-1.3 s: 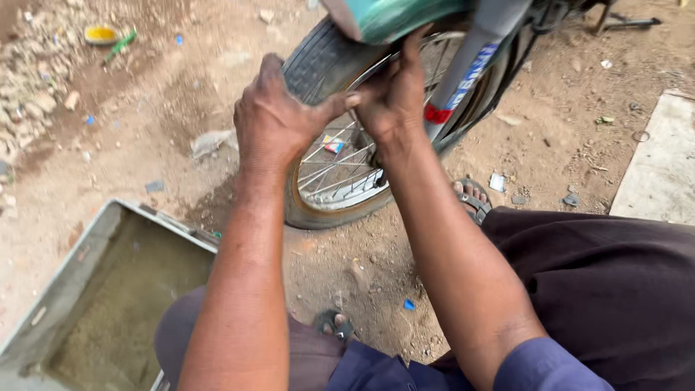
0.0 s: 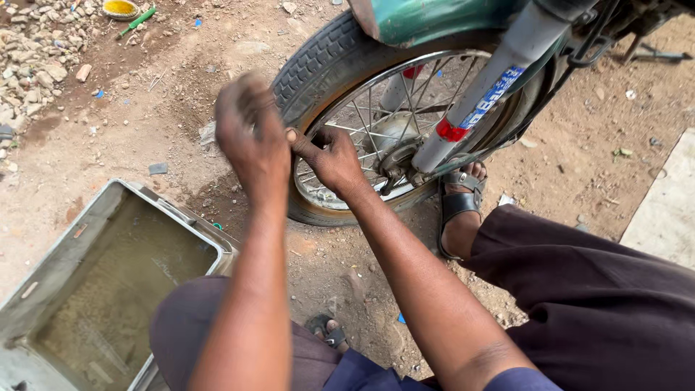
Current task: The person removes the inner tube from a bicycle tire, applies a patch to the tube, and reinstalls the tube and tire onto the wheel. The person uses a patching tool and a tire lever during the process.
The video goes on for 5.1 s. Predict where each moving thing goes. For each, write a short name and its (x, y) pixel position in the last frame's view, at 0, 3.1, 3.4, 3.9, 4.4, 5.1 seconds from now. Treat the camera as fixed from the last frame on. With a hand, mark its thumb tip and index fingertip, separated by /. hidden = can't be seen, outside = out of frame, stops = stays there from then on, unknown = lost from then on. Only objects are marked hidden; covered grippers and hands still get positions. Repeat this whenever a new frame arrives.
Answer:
spoked motorcycle front wheel with black tire: (391, 125) hidden (363, 136) (335, 132) (328, 124) (298, 120)
curved metal tire lever: hidden outside (500, 330) (316, 208) (288, 263) (335, 220)
right hand: (284, 135)/(293, 143) outside/(599, 390) outside/(691, 293) (324, 214)/(335, 212) (265, 264)/(256, 290) (339, 229)/(351, 231)

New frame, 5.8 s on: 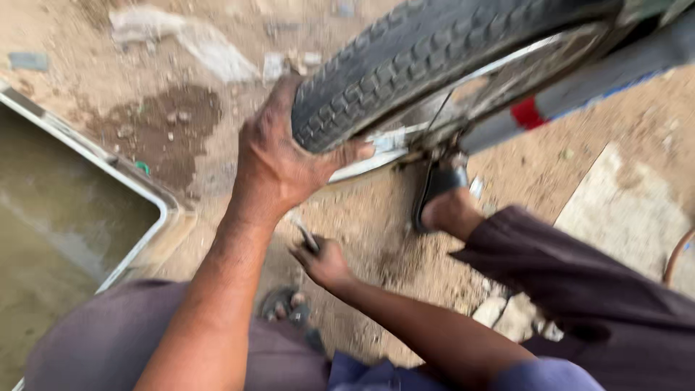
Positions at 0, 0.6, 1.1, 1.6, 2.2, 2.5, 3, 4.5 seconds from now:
spoked motorcycle front wheel with black tire: (434, 87) (436, 94) (431, 78) (434, 82) (429, 79) (433, 85) (443, 74) (421, 52)
curved metal tire lever: (307, 237) (365, 177) (285, 225) (348, 164) (295, 242) (446, 189) (367, 198) (343, 168)
left hand: (367, 149)/(308, 74) (360, 177)/(304, 82) (345, 155)/(303, 82) (363, 139)/(307, 56) (352, 144)/(299, 68) (344, 138)/(303, 85) (401, 89)/(331, 6) (338, 124)/(305, 76)
right hand: (291, 242)/(294, 240) (361, 185)/(367, 183) (278, 235)/(284, 239) (354, 174)/(358, 172) (303, 259)/(305, 251) (467, 250)/(467, 202) (386, 226)/(386, 222) (343, 172)/(347, 179)

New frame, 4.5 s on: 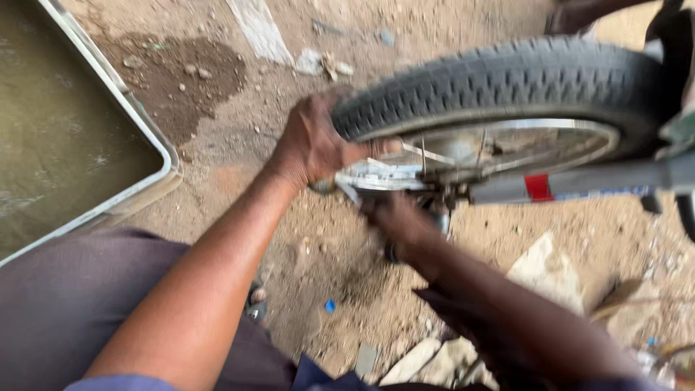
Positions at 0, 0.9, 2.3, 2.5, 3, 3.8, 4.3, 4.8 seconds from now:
spoked motorcycle front wheel with black tire: (478, 130) (466, 152) (472, 148) (486, 139) (481, 174) (472, 151) (460, 166) (467, 156)
curved metal tire lever: (354, 195) (370, 209) (362, 198) (356, 193) (360, 196) (367, 200) hidden hidden
left hand: (391, 162)/(362, 105) (463, 159)/(443, 73) (409, 168)/(370, 96) (419, 167)/(375, 102) (432, 187)/(406, 127) (401, 170)/(364, 112) (409, 178)/(377, 114) (402, 166)/(362, 91)
right hand: (355, 199)/(353, 206) (379, 217)/(376, 207) (397, 215)/(368, 190) (395, 203)/(364, 183) (255, 221)/(250, 217) (392, 203)/(367, 197) (337, 227)/(334, 239) (264, 231)/(264, 225)

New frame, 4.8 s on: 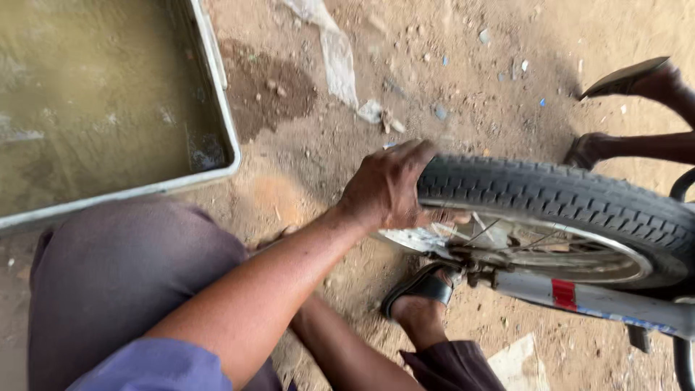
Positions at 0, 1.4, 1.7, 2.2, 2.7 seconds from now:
spoked motorcycle front wheel with black tire: (527, 228) (539, 201) (529, 204) (477, 178) (458, 173)
curved metal tire lever: hidden (548, 285) (559, 296) (405, 279) (407, 272)
left hand: (461, 220)/(440, 142) (428, 215)/(424, 146) (421, 208)/(414, 167) (396, 129)/(393, 137) (382, 122)/(375, 129)
right hand: (291, 236)/(291, 229) (543, 325)/(548, 285) (544, 340)/(548, 303) (402, 304)/(402, 284) (403, 294)/(400, 279)

